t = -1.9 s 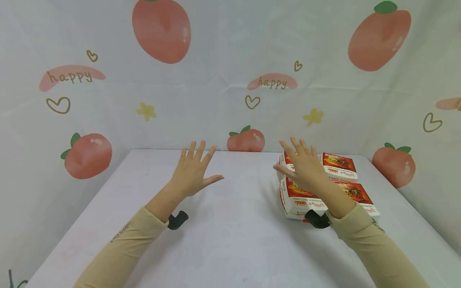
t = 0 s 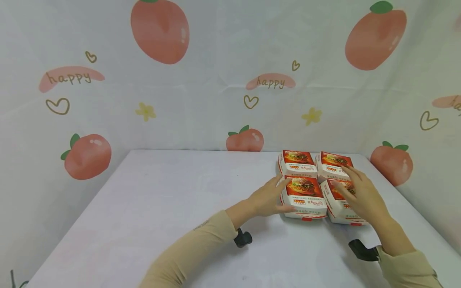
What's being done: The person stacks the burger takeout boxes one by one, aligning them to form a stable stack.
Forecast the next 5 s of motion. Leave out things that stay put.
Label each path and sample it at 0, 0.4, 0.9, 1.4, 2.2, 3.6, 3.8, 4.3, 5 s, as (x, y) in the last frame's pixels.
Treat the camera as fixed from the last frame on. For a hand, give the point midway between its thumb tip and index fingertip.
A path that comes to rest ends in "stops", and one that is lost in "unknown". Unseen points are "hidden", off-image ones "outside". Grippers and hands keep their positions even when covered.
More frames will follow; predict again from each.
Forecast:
red and white burger box: (303, 197) (303, 197) (304, 196) (304, 196) (301, 196) (256, 190) (245, 192) (234, 194) (233, 195)
left hand: (292, 195) (298, 197) (301, 201) (301, 204) (296, 203) (250, 198) (239, 199) (228, 201) (224, 200)
right hand: (339, 176) (344, 179) (347, 182) (350, 184) (349, 186) (348, 190) stops

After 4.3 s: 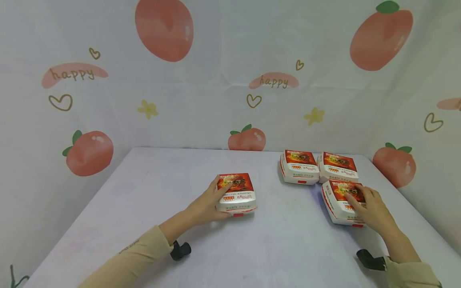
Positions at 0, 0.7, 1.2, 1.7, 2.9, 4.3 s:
red and white burger box: (348, 202) (348, 202) (348, 202) (347, 202) (338, 190) (297, 171)
left hand: (229, 200) (225, 199) (218, 199) (219, 199) unknown
right hand: (351, 191) (352, 192) (352, 199) (351, 200) (342, 189) (299, 173)

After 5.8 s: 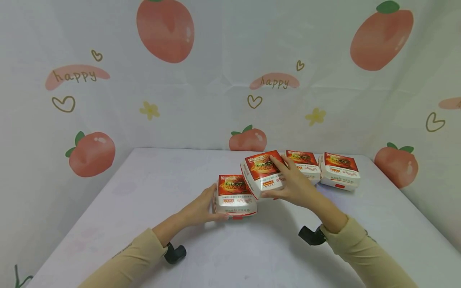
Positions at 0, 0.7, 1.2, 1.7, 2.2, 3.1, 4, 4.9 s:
red and white burger box: (265, 174) (257, 175) (251, 177) (244, 177) (242, 178) stops
right hand: (265, 176) (257, 176) (250, 177) (243, 178) stops

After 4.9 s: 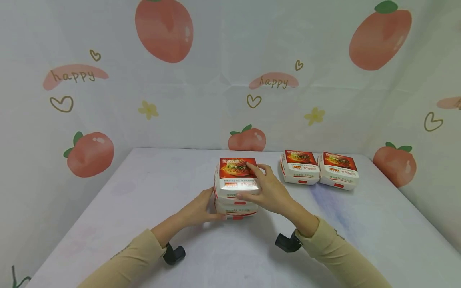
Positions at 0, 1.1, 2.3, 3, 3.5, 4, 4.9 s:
left hand: (221, 202) (214, 194) (217, 188) (217, 188) unknown
right hand: (240, 179) (252, 172) (313, 159) (341, 165) (346, 171) stops

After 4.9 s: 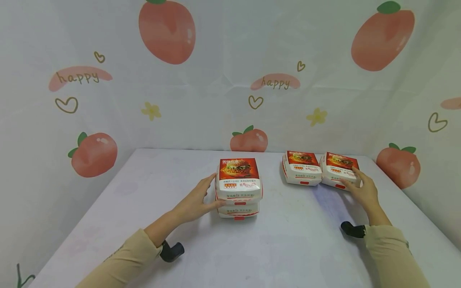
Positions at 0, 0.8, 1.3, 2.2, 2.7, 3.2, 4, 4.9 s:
red and white burger box: (341, 170) (342, 170) (344, 168) (342, 160) (339, 156) (332, 151) (321, 148) (307, 145)
right hand: (349, 173) (351, 172) (354, 171) (352, 163) (349, 160) (342, 155) (331, 153) (317, 151)

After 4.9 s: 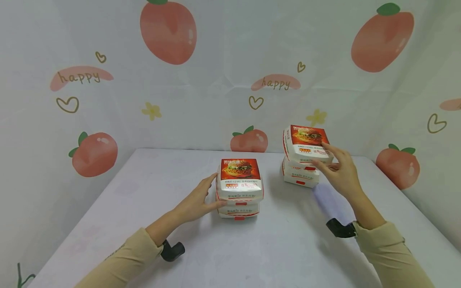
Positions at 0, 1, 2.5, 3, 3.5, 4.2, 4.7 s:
red and white burger box: (308, 146) (291, 144) (264, 153) (258, 155) (254, 158) (249, 160) (247, 160)
right hand: (318, 152) (302, 152) (275, 159) (268, 162) (264, 165) (261, 165) (260, 167)

